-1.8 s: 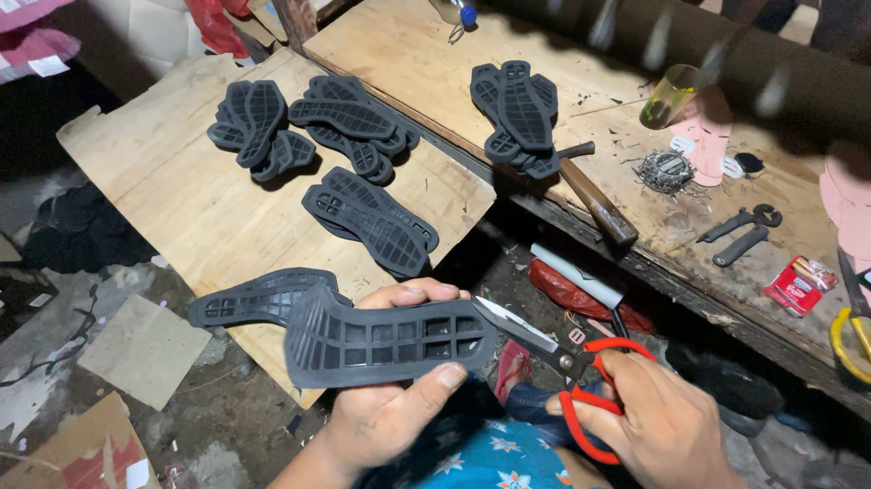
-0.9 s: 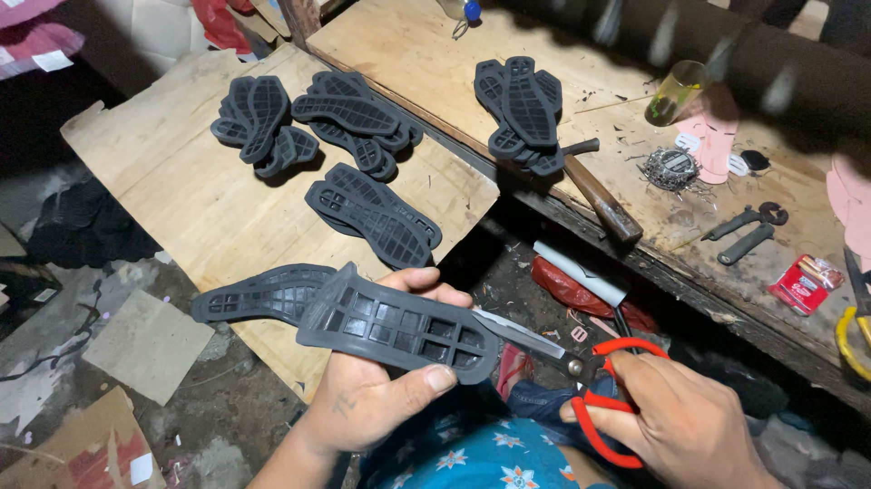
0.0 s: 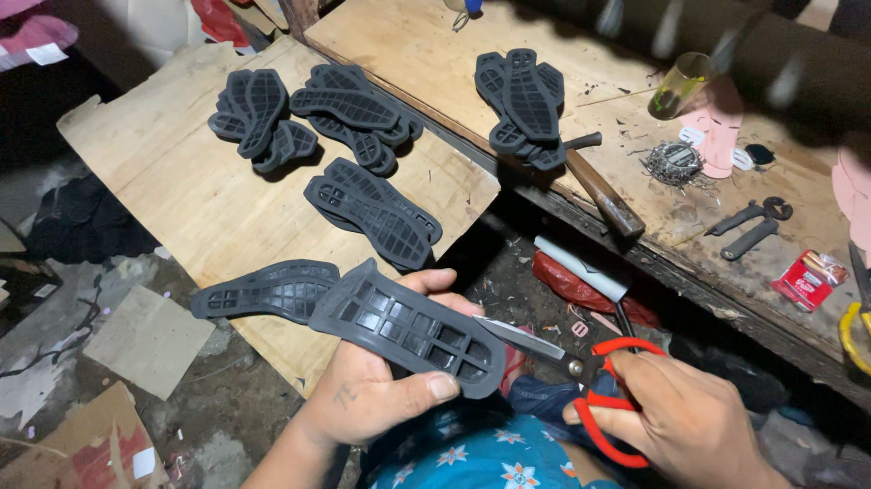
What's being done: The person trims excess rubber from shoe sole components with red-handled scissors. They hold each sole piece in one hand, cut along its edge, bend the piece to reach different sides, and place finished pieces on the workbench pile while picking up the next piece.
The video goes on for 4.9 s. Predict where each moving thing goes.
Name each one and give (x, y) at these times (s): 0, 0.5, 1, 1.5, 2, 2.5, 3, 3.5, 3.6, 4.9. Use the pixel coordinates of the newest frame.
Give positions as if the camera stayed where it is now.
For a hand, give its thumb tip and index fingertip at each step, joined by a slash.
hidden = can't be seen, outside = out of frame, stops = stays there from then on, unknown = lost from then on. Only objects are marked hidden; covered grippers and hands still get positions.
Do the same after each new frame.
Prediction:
red-handled scissors: (576, 368) (573, 370) (570, 371) (568, 374) (591, 357) (568, 363) (551, 366) (553, 364) (563, 363) (593, 345)
black rubber shoe sole: (401, 327) (411, 334) (417, 338) (426, 344) (404, 289) (405, 296) (384, 403) (391, 394) (393, 374) (430, 305)
left hand: (449, 385)/(442, 278) (456, 397)/(456, 281) (460, 408)/(464, 287) (471, 422)/(476, 293) (344, 275)/(424, 268) (347, 271)/(449, 268) (478, 365)/(394, 331) (475, 378)/(405, 335) (457, 379)/(400, 320) (437, 332)/(454, 292)
right hand: (577, 419)/(610, 364) (576, 419)/(608, 362) (576, 425)/(609, 367) (567, 427)/(603, 369) (570, 416)/(595, 361) (551, 423)/(574, 375) (534, 419)/(574, 365) (545, 418)/(578, 371) (553, 413)/(587, 366) (557, 402)/(560, 350)

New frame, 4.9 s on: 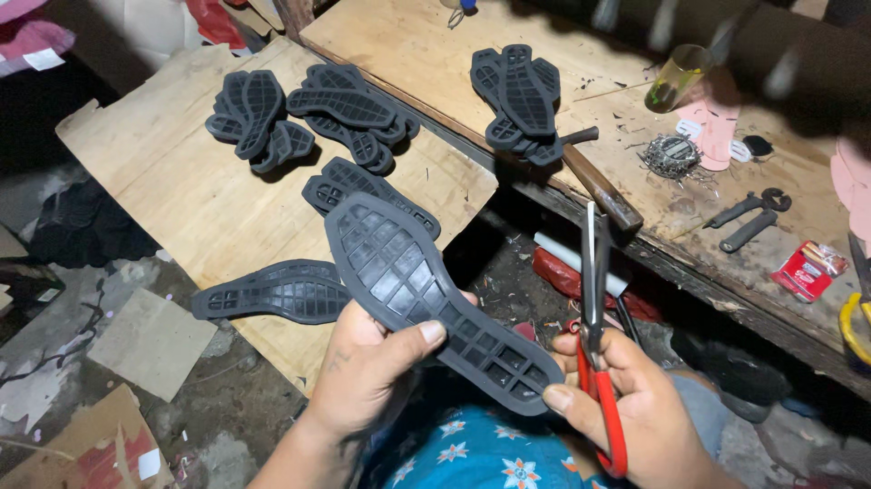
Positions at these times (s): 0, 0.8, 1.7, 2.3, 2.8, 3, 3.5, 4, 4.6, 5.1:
red-handled scissors: (592, 340) (564, 356) (573, 347) (558, 355) (520, 381) (514, 384) (524, 392) (543, 362) (540, 374) (533, 388)
black rubber shoe sole: (429, 302) (404, 301) (440, 379) (481, 350) (438, 316) (452, 323) (456, 330) (447, 319) (411, 276) (410, 275)
left hand: (435, 328)/(452, 288) (397, 309)/(416, 280) (469, 348)/(471, 322) (475, 344)/(486, 323) (431, 305)/(454, 306) (439, 313)/(460, 308) (450, 317)/(461, 305) (425, 292)/(433, 270) (429, 312)/(416, 242) (428, 315)/(414, 251)
right hand: (557, 397)/(560, 345) (572, 409)/(604, 346) (569, 403)/(543, 355) (526, 408)/(529, 347) (537, 433)/(509, 393) (523, 442)/(500, 401) (533, 436)/(512, 403) (557, 406)/(513, 364) (575, 423)/(522, 394) (562, 454)/(526, 414)

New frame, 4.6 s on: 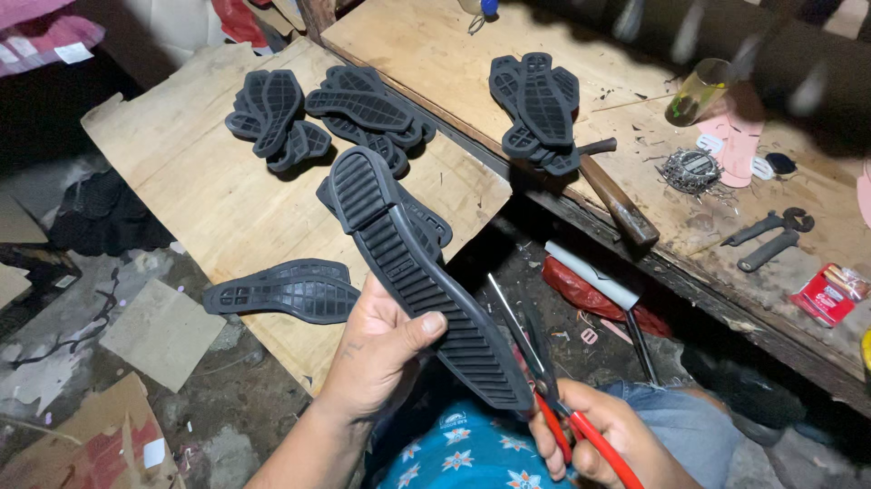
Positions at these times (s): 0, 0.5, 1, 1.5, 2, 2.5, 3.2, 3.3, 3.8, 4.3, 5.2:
red-handled scissors: (547, 387) (540, 401) (545, 396) (618, 325) (583, 352) (563, 359) stops
black rubber shoe sole: (422, 283) (422, 281) (424, 282) (527, 367) (459, 332) (451, 321) (445, 317) (445, 317) (451, 323) (449, 327) (458, 336)
left hand: (438, 319)/(428, 248) (437, 322)/(426, 256) (441, 323)/(430, 259) (495, 392)/(455, 301) (432, 309)/(464, 295) (440, 317)/(471, 293) (440, 317)/(466, 294) (440, 317)/(465, 294) (449, 331)/(472, 318) (453, 337)/(475, 323) (463, 347)/(484, 333)
right hand: (582, 440)/(527, 406) (566, 470)/(531, 426) (549, 454)/(533, 414) (563, 395)/(563, 349) (565, 420)/(600, 348) (558, 413)/(596, 352) (571, 415)/(600, 363) (570, 414)/(599, 365) (571, 414)/(601, 365) (573, 417)/(601, 366) (579, 417)/(603, 360)

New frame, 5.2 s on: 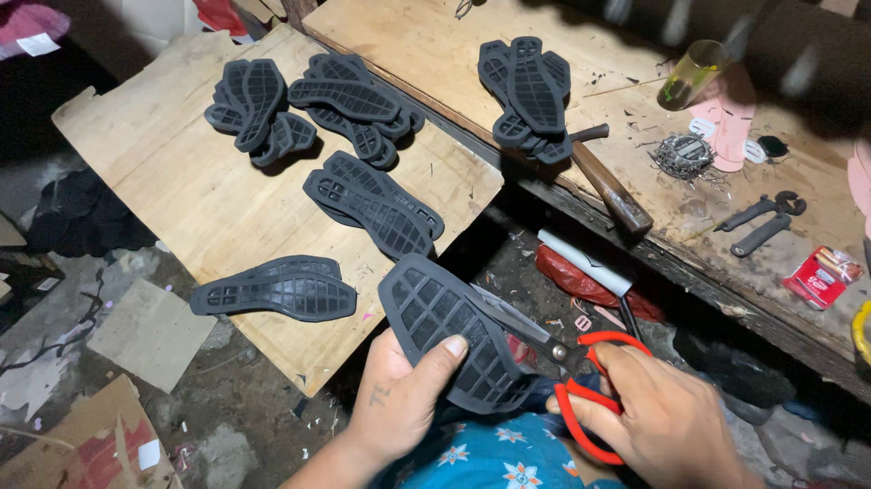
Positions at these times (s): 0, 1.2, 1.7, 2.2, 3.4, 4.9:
red-handled scissors: (559, 353) (587, 384) (601, 385) (587, 377) (556, 362) (560, 373)
black rubber shoe sole: (452, 333) (373, 262) (359, 198) (374, 198) stops
black rubber shoe sole: (275, 295) (275, 295) (275, 295) (276, 300) (457, 309) (347, 295)
left hand: (458, 342)/(479, 327) (381, 250)/(390, 233) (333, 195)/(289, 177) (315, 305)/(295, 273) (458, 332)/(471, 309) (380, 291)/(384, 251)
right hand: (575, 406)/(598, 349) (570, 418)/(581, 395) (582, 409)/(587, 383) (574, 400)/(576, 378) (554, 411)/(566, 369) (573, 433)/(587, 382)

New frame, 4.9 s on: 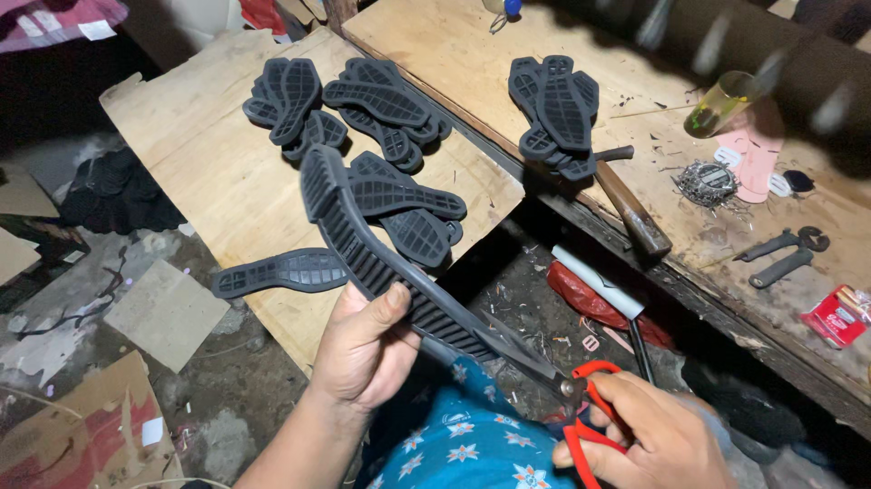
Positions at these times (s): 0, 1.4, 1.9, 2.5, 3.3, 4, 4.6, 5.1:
red-handled scissors: (566, 388) (559, 397) (557, 396) (560, 400) (553, 398) (548, 396) (545, 402) (540, 407)
black rubber shoe sole: (395, 278) (394, 284) (401, 284) (405, 286) (402, 296) (413, 310) (427, 319) (428, 325)
left hand: (398, 289)/(405, 251) (410, 307)/(415, 289) (424, 319)/(431, 301) (434, 334)/(437, 305) (405, 311)/(400, 286) (430, 327)/(424, 304) (419, 322)/(443, 318) (430, 336)/(433, 320)
right hand: (575, 450)/(593, 400) (554, 458)/(584, 398) (565, 454)/(589, 402) (556, 461)/(586, 398) (565, 452)/(586, 402) (556, 458)/(580, 409) (545, 481)/(564, 411) (545, 483)/(559, 417)

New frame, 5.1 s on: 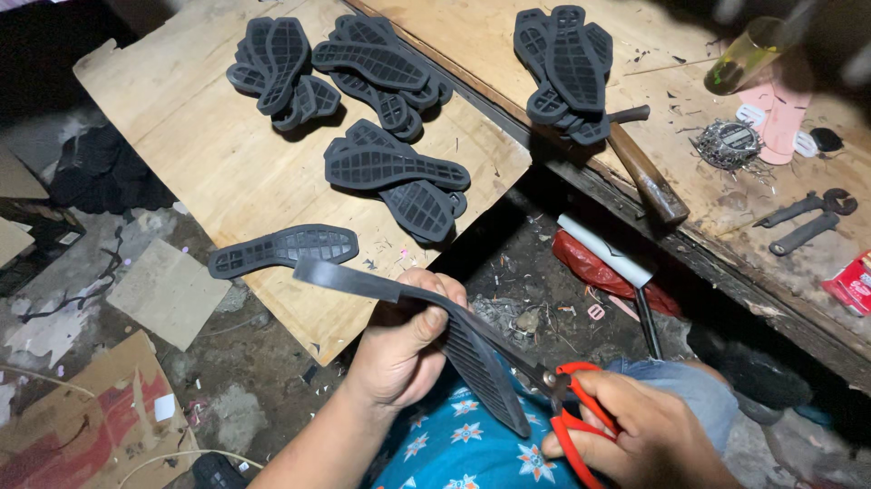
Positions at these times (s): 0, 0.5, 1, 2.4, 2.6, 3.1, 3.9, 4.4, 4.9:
red-handled scissors: (548, 380) (549, 402) (548, 399) (596, 370) (643, 345) (563, 359) (591, 315) (574, 329) (586, 349)
black rubber shoe sole: (435, 308) (442, 306) (441, 297) (456, 308) (472, 345) (474, 355) (490, 332) (504, 317) (504, 341)
left hand: (437, 315)/(439, 297) (449, 312)/(443, 293) (443, 307)/(442, 288) (435, 303)/(434, 259) (409, 299)/(440, 288) (430, 318)/(446, 305) (449, 300)/(474, 273) (468, 306)/(483, 275) (475, 326)/(487, 294)
right hand: (554, 454)/(568, 389) (563, 455)/(539, 418) (562, 449)/(547, 417) (585, 410)/(580, 368) (628, 391)/(620, 342) (563, 415)/(590, 363) (590, 372)/(608, 325) (562, 386)/(596, 323) (580, 404)/(617, 347)

